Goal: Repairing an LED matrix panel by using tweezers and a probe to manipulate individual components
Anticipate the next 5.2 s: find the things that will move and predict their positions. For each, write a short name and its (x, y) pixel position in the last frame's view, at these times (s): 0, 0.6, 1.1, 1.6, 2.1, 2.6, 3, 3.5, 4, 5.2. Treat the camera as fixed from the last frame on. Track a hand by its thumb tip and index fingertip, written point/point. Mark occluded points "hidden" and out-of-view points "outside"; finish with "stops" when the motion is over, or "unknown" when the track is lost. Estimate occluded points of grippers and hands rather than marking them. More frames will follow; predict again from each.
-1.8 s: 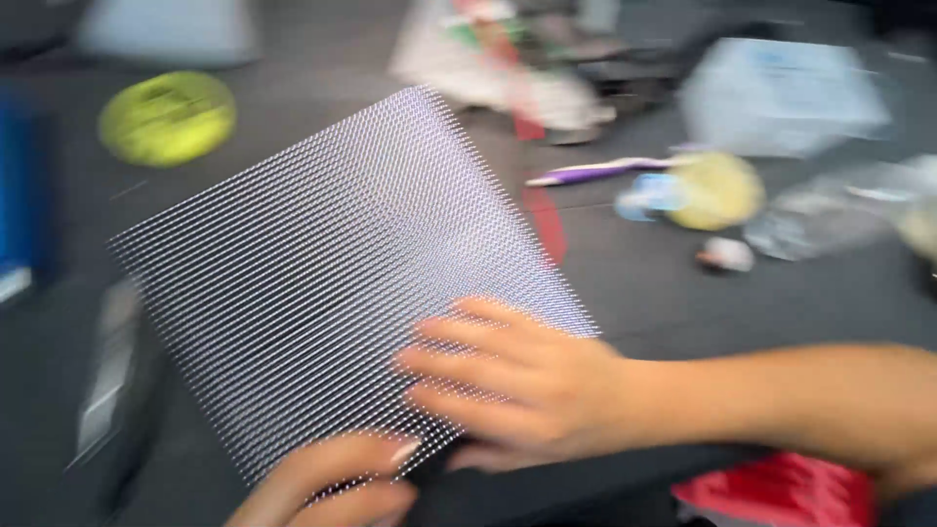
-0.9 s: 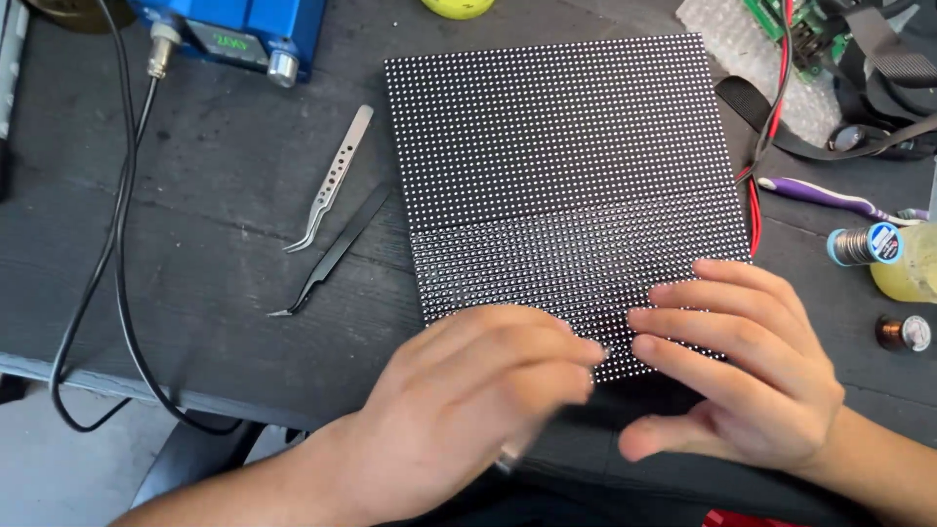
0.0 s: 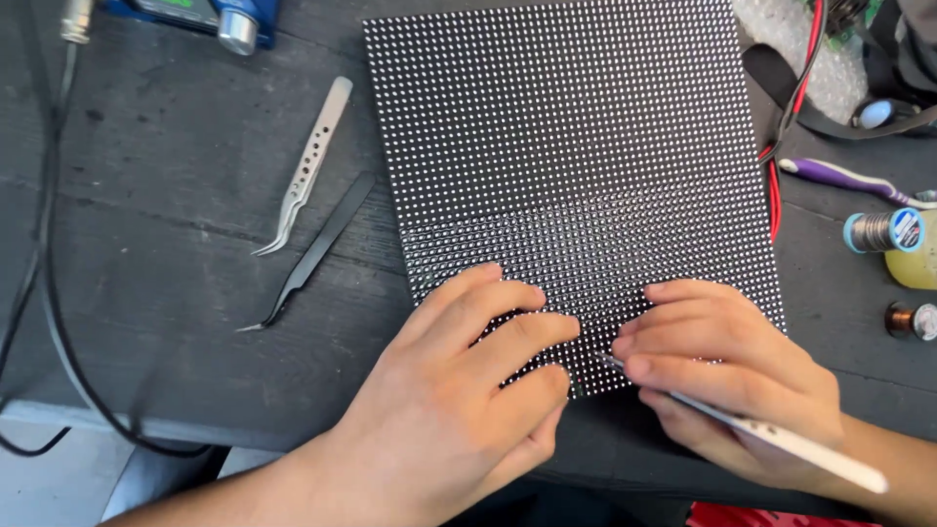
silver straight tweezers with perforated grip: (747, 425) (724, 433) (726, 425) (730, 429) (728, 440) stops
left hand: (562, 385)/(546, 392) (569, 369)/(547, 376) (583, 375)/(558, 380) (589, 373)/(567, 374) (588, 370)/(563, 375) (589, 371)/(562, 380) stops
right hand: (646, 397)/(636, 372) (635, 400)/(635, 384) stops

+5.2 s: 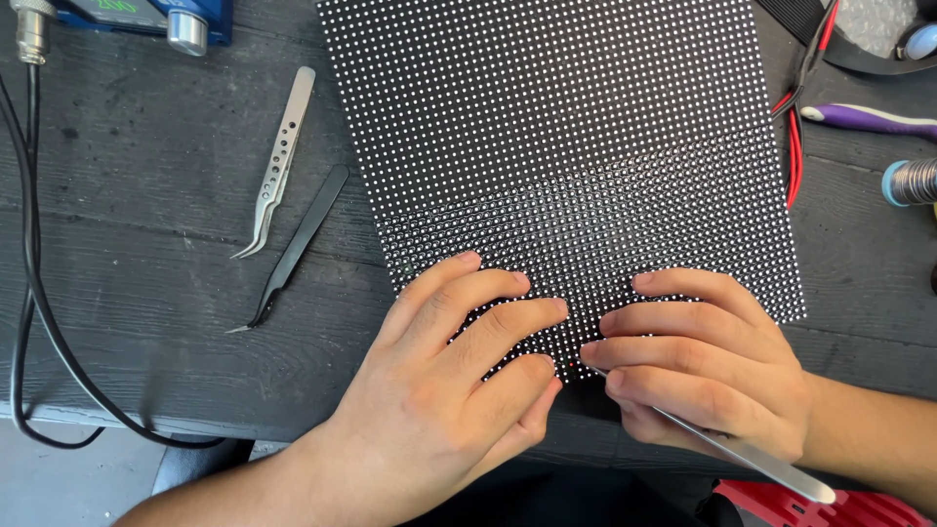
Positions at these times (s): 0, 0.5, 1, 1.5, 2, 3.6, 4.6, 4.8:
silver straight tweezers with perforated grip: (709, 435) (707, 436) (707, 436) (707, 439) (706, 437) (704, 432) (704, 400) (702, 397)
right hand: (619, 401)/(613, 377) (619, 401)/(613, 377) (621, 406)/(615, 375) (622, 407)/(614, 381) (619, 408)/(613, 377) (618, 404)/(611, 374) (614, 389)/(609, 361) (616, 387)/(606, 360)

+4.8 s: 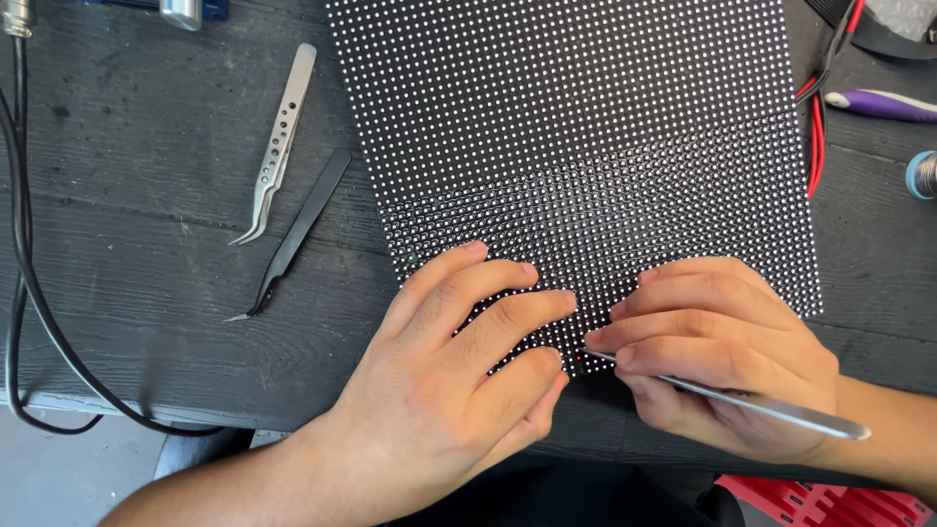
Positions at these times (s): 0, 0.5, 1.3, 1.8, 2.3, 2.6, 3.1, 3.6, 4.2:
right hand: (633, 381)/(623, 353) (630, 367)/(620, 345) (627, 363)/(620, 344) (628, 368)/(623, 346) (624, 370)/(621, 347) (621, 371)/(622, 351) (625, 370)/(620, 352) (628, 368)/(625, 349) (632, 366)/(625, 346)

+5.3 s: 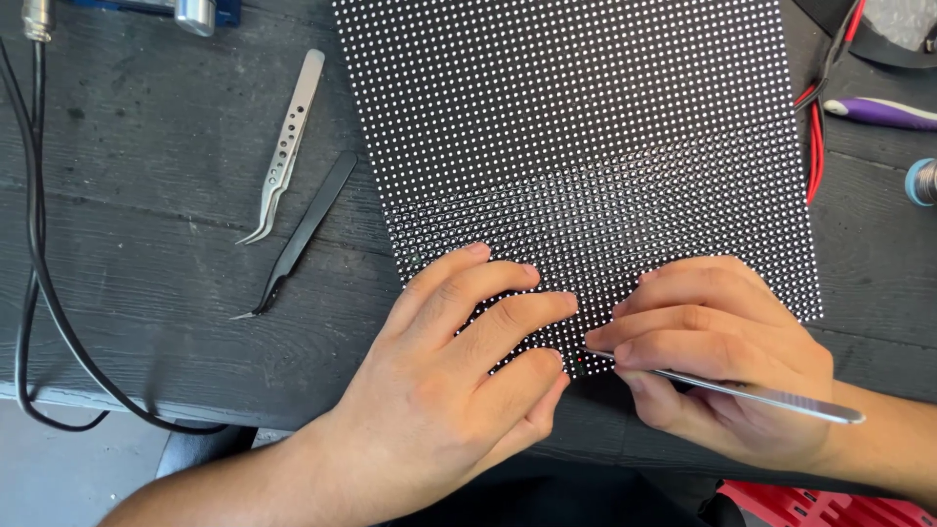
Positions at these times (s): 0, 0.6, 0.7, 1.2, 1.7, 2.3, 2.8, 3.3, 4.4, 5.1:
silver straight tweezers with perforated grip: (723, 388) (721, 383) (721, 381) (722, 377) (724, 380) (720, 397) (718, 401) (726, 410) (720, 408) (724, 400)

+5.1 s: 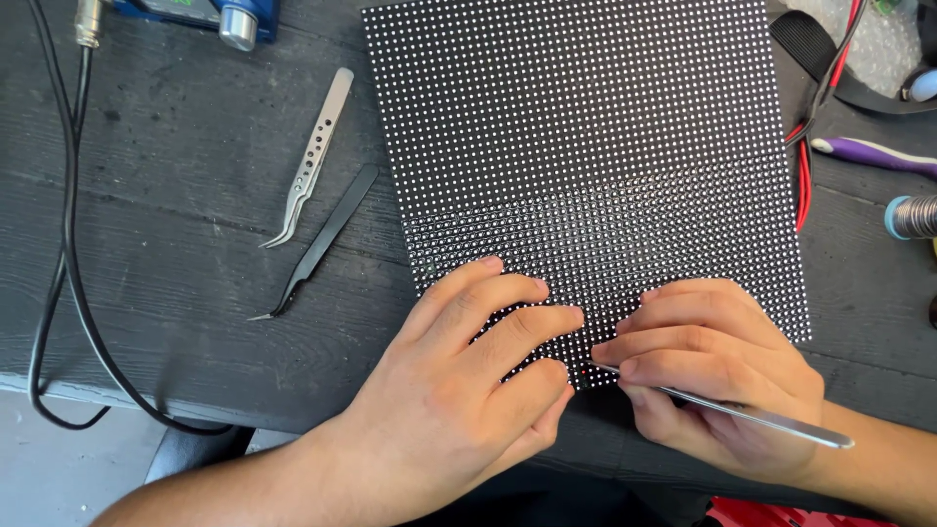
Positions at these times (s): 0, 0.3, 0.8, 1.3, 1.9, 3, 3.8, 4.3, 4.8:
silver straight tweezers with perforated grip: (723, 407) (716, 405) (721, 398) (736, 422) (732, 419) (631, 520) (552, 368) (663, 294) (613, 295)
left hand: (570, 371)/(542, 381) (570, 372)/(543, 382) (573, 372)/(546, 378) (581, 371)/(550, 378) (585, 372)/(555, 377) outside (529, 395)/(543, 379) (679, 361)/(706, 295) (602, 351)/(637, 329)
right hand: (626, 384)/(625, 369) (628, 386)/(621, 368) (629, 378)/(621, 365) (645, 400)/(642, 377) (642, 397)/(636, 374) (655, 516)/(641, 452) (597, 411)/(637, 306) (607, 395)/(638, 285) (605, 391)/(620, 265)

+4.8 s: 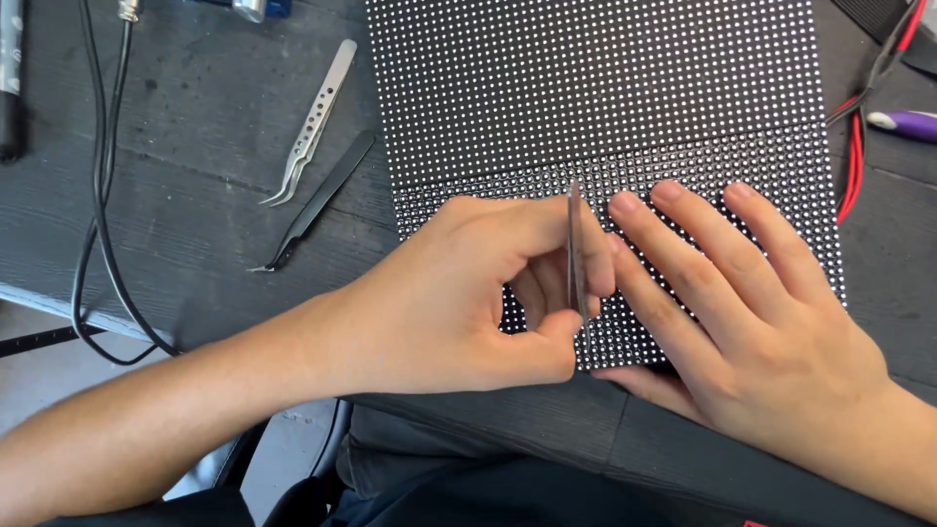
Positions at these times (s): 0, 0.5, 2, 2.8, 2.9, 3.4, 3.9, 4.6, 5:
left hand: (564, 324)/(596, 299) (554, 319)/(621, 238) (552, 303)/(600, 275) (549, 304)/(596, 280) (549, 305)/(597, 281) (549, 309)/(589, 286) (553, 312)/(573, 293) (552, 307)/(582, 289) (550, 306)/(584, 291)

